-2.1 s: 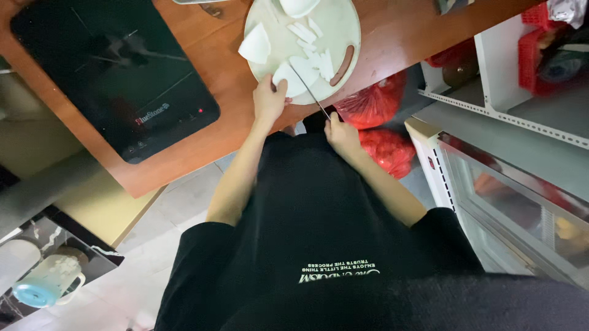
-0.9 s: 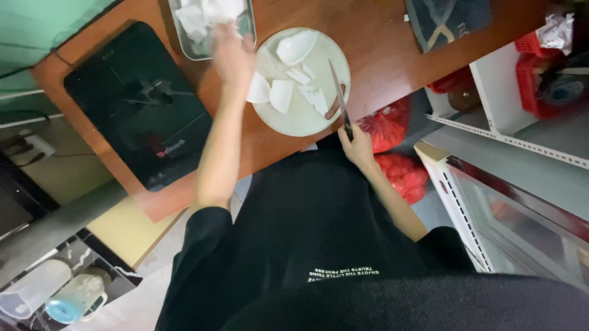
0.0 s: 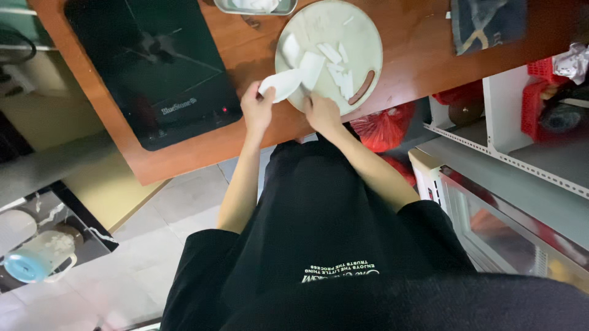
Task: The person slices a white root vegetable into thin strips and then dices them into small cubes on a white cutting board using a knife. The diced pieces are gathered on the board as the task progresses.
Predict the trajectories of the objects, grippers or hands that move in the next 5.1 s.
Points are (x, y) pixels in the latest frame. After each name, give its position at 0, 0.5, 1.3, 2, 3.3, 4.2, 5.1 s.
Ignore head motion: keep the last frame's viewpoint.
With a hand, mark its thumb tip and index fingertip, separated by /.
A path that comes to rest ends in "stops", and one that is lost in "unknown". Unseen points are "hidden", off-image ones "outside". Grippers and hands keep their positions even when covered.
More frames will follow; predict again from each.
kitchen knife: (306, 92) (318, 94) (350, 105) (339, 88) (336, 95) (341, 89) (342, 92)
broad white vegetable slab: (311, 70) (342, 48) stops
curved white vegetable piece: (281, 85) (307, 87) (308, 76) (295, 72) (315, 79) (311, 85) (321, 79)
left hand: (273, 87)/(268, 81) (300, 87)/(291, 93) (320, 92)/(317, 67) (293, 66)/(287, 56) (318, 87)/(317, 80) (323, 98)/(308, 81) (323, 92)/(323, 85)
right hand: (304, 97)/(310, 104) (326, 113)/(331, 116) (350, 133)/(354, 132) (352, 113)/(356, 110) (350, 121)/(350, 114) (351, 115)/(354, 109) (352, 116)/(355, 112)

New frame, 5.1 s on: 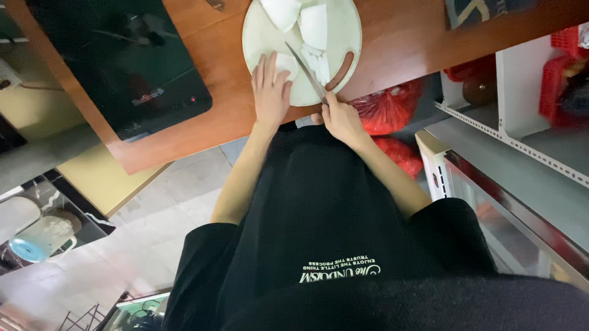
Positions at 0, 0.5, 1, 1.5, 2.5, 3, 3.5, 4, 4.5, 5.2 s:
kitchen knife: (312, 79) (306, 87) (307, 88) (310, 93) (311, 94) (308, 90) (309, 96) (307, 96) (324, 101) (314, 107)
curved white vegetable piece: (285, 66) (285, 75) (285, 79) (288, 79) (283, 76) (283, 76) (282, 81) (281, 82) (289, 91) (291, 91)
left hand: (289, 81)/(289, 73) (300, 81)/(282, 61) (300, 80)/(282, 66) (298, 80)/(282, 66) (291, 80)/(288, 79) (290, 82)/(288, 78) (296, 90)/(288, 82) (293, 89)/(286, 81) (299, 99)/(295, 86) (301, 100)/(295, 90)
right hand: (324, 106)/(328, 101) (322, 110)/(324, 106) (324, 112)/(325, 106) (327, 115)/(330, 110) (328, 117)/(332, 111) (323, 113)/(327, 105) (326, 118)/(330, 110) (326, 117)/(330, 109) (338, 128)/(340, 113) (329, 129)/(334, 124)

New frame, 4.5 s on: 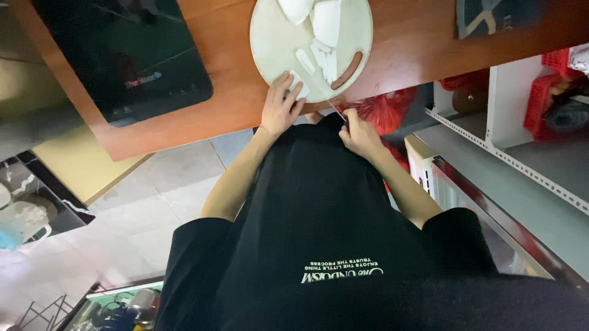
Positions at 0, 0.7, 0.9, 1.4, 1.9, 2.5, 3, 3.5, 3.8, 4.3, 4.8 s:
kitchen knife: (329, 98) (318, 104) (310, 97) (322, 99) (319, 100) (309, 91) (308, 94) (312, 99) (313, 98) (309, 93) (319, 84)
curved white vegetable piece: (296, 85) (297, 86) (297, 86) (298, 82) (298, 81) (293, 79) (291, 81) (292, 81) (292, 81) (290, 75) hidden
left hand: (305, 95)/(302, 81) (307, 95)/(302, 85) (306, 96)/(301, 86) (308, 93)/(302, 82) (309, 92)/(302, 82) (302, 89)/(300, 83) (299, 89)/(296, 86) (300, 87)/(297, 85) (299, 87)/(297, 85) (299, 86)/(297, 85) (290, 83)/(291, 78)
right hand: (340, 127)/(343, 112) (331, 128)/(336, 123) (324, 122)/(329, 115) (330, 123)/(336, 117) (329, 123)/(335, 118) (323, 122)/(330, 115) (323, 124)/(329, 119) (323, 123)/(330, 117) (325, 125)/(332, 119) (324, 121)/(329, 110) (333, 114)/(340, 107)

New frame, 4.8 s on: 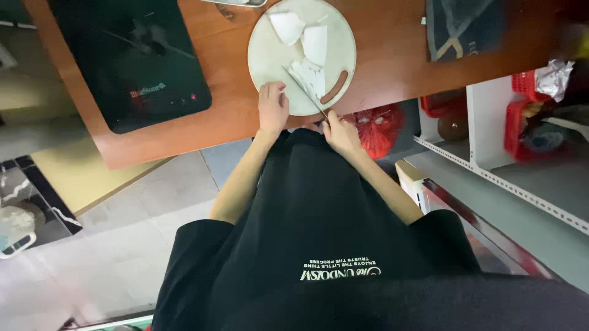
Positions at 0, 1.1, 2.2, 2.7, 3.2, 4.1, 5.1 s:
kitchen knife: (310, 97) (305, 111) (322, 100) (329, 98) (325, 91) (309, 99) (329, 97)
thin white vegetable strip: (281, 95) (284, 88) (288, 86) (279, 78) (280, 71) (277, 70) hidden
left hand: (283, 94)/(284, 89) (281, 93)/(277, 93) (290, 91)/(288, 83) (285, 91)/(274, 71) (284, 74)/(282, 67) (279, 71)/(276, 70) (299, 83)/(297, 78)
right hand: (323, 124)/(330, 119) (325, 135)/(330, 130) (330, 128)/(336, 124) (335, 127)/(342, 126) (331, 121)/(338, 120) (323, 125)/(328, 123) (338, 127)/(344, 124)

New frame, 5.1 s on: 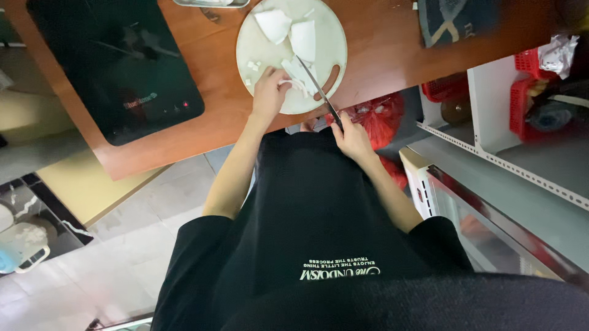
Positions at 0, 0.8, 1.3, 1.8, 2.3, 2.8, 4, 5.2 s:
kitchen knife: (322, 95) (311, 99) (311, 107) (311, 110) (309, 111) (307, 111) (303, 113) (296, 115)
curved white vegetable strip: (289, 83) (280, 93) (283, 93) (284, 92) (283, 94) (281, 98) (281, 102) (279, 107)
left hand: (290, 84)/(288, 79) (281, 99)/(277, 87) (282, 95)/(281, 89) (287, 91)/(282, 91) (285, 94)/(281, 92) (284, 97)/(280, 93) (284, 105)/(276, 103) (285, 109)/(276, 108)
right hand: (333, 125)/(339, 121) (325, 126)/(332, 124) (326, 132)/(332, 129) (325, 135)/(332, 131) (326, 134)/(331, 127) (322, 132)/(327, 125) (322, 132)/(328, 130) (315, 132)/(320, 128)

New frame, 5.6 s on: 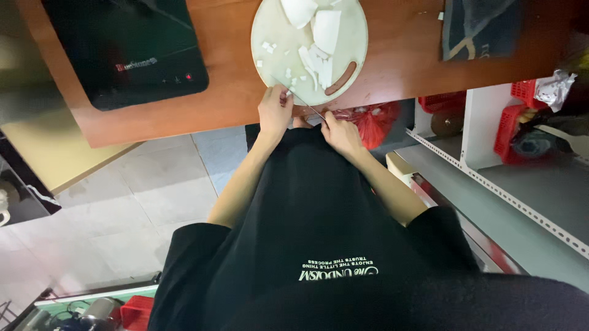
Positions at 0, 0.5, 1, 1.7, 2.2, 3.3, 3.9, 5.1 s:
kitchen knife: (305, 103) (307, 94) (298, 98) (307, 99) (337, 103) (326, 96) (316, 98) (311, 101)
thin white vegetable strip: (308, 67) (308, 67) (308, 67) (308, 67) (308, 67) (289, 73) (288, 75) (283, 78)
left hand: (291, 97)/(287, 93) (290, 93)/(288, 88) (286, 93)/(284, 91) (288, 89)/(294, 85) (304, 85)/(304, 72) (289, 79)/(288, 74) (290, 74)/(289, 72) (284, 85)/(282, 83)
right hand: (322, 124)/(328, 120) (322, 119)/(328, 118) (318, 124)/(325, 122) (321, 118)/(328, 116) (352, 134)/(359, 132) (340, 126)/(345, 121) (332, 125)/(336, 121) (330, 124)/(334, 122)

